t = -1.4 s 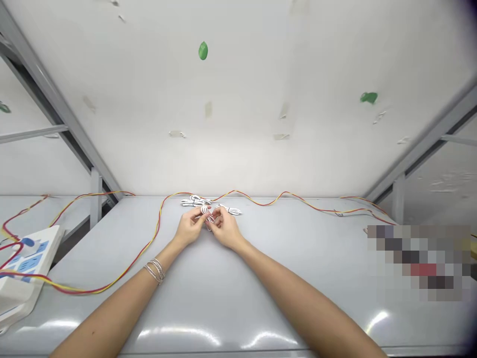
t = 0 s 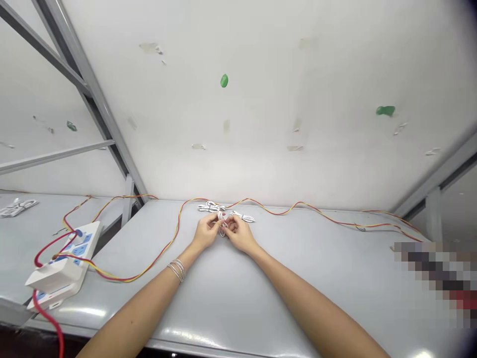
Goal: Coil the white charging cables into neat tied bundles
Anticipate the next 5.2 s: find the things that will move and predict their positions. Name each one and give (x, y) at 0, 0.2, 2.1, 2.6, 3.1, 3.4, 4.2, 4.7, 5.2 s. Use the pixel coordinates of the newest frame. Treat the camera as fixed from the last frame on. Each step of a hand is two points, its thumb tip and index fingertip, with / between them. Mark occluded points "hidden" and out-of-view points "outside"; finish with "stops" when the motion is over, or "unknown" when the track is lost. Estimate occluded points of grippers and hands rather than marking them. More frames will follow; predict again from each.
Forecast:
white charging cable bundle: (221, 221) (221, 220) (221, 221) (222, 222) (222, 222) (220, 220) (231, 223) (227, 221) (228, 221)
left hand: (225, 219)/(226, 215) (224, 218)/(225, 214) (224, 218)/(225, 215) (224, 218)/(225, 215) (224, 218)/(224, 215) (223, 219)/(224, 217) (216, 219)/(217, 212) (217, 222)/(220, 222) (228, 225)/(227, 234)

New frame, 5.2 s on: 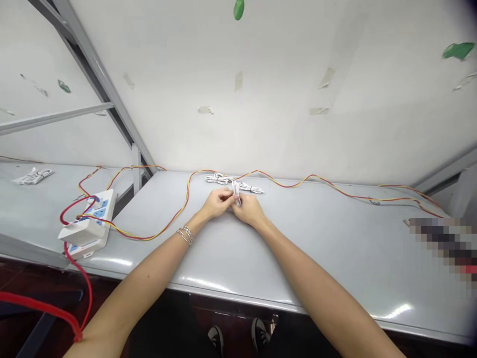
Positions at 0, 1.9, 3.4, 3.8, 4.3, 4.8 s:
white charging cable bundle: (236, 192) (234, 190) (230, 199) stops
right hand: (231, 201)/(233, 203) (235, 195)/(236, 197) (232, 198)/(232, 194) (233, 195)/(235, 193) (236, 191)/(236, 190) (240, 194)/(235, 188)

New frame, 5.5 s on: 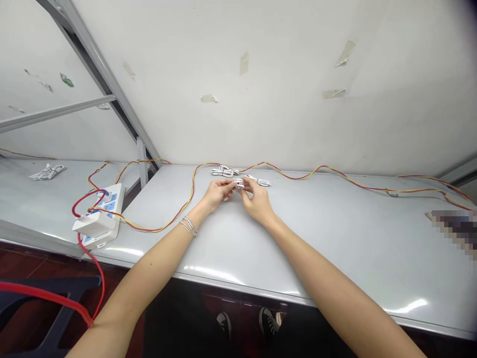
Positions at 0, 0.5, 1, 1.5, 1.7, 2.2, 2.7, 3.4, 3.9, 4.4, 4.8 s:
white charging cable bundle: (238, 185) (239, 188) (239, 186) (243, 187) (244, 190) (246, 189) (246, 188) (243, 188) (236, 184) (225, 181) (222, 182)
black twist tie: hidden hidden hidden (241, 185) (240, 186) (239, 188) (239, 190) (237, 186) (235, 183) (223, 183) (221, 183)
left hand: (238, 185)/(236, 186) (239, 184)/(236, 185) (239, 183)/(235, 184) (239, 183)/(239, 185) (239, 184)/(240, 186) (237, 184)/(238, 186) (240, 186)/(238, 187) (242, 183)/(240, 190) (238, 188)/(235, 182) (224, 185)/(220, 184) (221, 184)/(216, 178)
right hand: (240, 189)/(238, 182) (240, 185)/(241, 175) (234, 189)/(237, 197) (239, 182)/(249, 195) (241, 182)/(249, 196) (251, 174)/(241, 192) (251, 174)/(243, 190) (245, 178)/(243, 195) (245, 184)/(247, 182) (260, 187)/(261, 178) (259, 186)/(256, 181)

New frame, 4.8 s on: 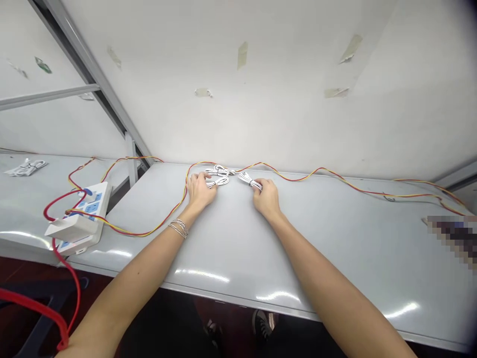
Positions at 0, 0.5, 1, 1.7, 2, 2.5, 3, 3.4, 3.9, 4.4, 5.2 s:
white charging cable bundle: (217, 182) (206, 187) stops
white charging cable bundle: (250, 181) (237, 181) (237, 181) (236, 183) (236, 184) (235, 187) (236, 183) (239, 183) (235, 181) (232, 184) (240, 180)
black twist tie: (251, 182) (237, 183) (237, 183) (237, 183) (237, 184) (235, 185) (236, 187) (237, 186) (236, 187) (228, 183) (233, 186)
left hand: (216, 185)/(210, 178) (238, 187)/(237, 185) (235, 188)/(234, 185) (230, 187)/(233, 185) (230, 187)/(234, 185) (231, 186)/(233, 187) (232, 185)/(232, 186) (234, 189)/(234, 191) (234, 189)/(234, 193) (225, 180)/(225, 185) (230, 186)/(231, 189)
right hand: (256, 187)/(253, 182) (237, 188)/(240, 186) (234, 188)/(237, 186) (234, 187)/(236, 187) (234, 188)/(237, 188) (234, 188)/(237, 190) (234, 191)/(240, 188) (235, 189)/(241, 188) (236, 191)/(241, 190) (236, 193)/(238, 191) (240, 188)/(243, 186)

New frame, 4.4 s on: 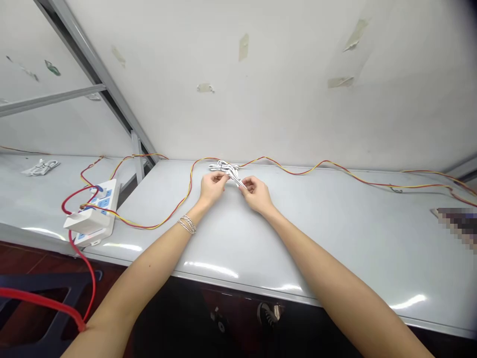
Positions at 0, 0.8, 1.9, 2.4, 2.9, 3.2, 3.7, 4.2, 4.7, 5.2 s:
white charging cable bundle: (236, 178) (243, 174) (221, 171) (227, 173) (233, 175) (237, 176) (239, 177) (240, 180) (239, 181) (240, 199)
black twist tie: (232, 178) (236, 180) (236, 187) (236, 190) (241, 178) (238, 182) hidden hidden hidden (235, 189)

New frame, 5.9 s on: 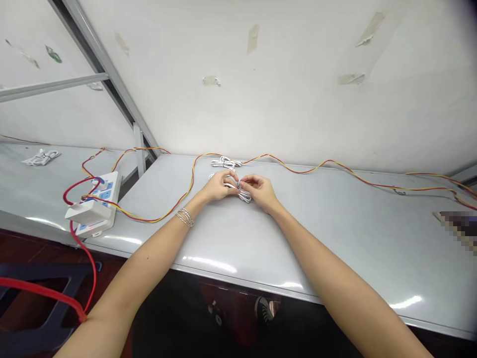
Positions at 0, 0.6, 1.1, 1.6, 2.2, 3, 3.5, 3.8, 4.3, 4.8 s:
white charging cable bundle: (239, 190) (237, 187) (238, 187) (239, 187) (237, 186) (239, 183) (239, 178) (240, 177) (242, 174) (241, 173)
black twist tie: (240, 186) (240, 184) (240, 182) hidden hidden (243, 182) (243, 180) (243, 179) stops
left hand: (243, 193)/(237, 183) (242, 191)/(238, 181) (242, 190)/(237, 181) (243, 187)/(238, 181) (244, 186)/(238, 180) (239, 183)/(236, 176) (237, 181)/(240, 175) (238, 179)/(240, 175) (237, 178)/(240, 172) (235, 176)/(240, 172)
right hand: (238, 184)/(241, 184) (238, 184)/(237, 187) (242, 182)/(240, 180) (243, 181)/(241, 181) (241, 181)/(242, 185) (244, 177)/(245, 182) (245, 176)/(244, 184) (246, 178)/(244, 181) (243, 178)/(243, 180) (242, 179)/(241, 178)

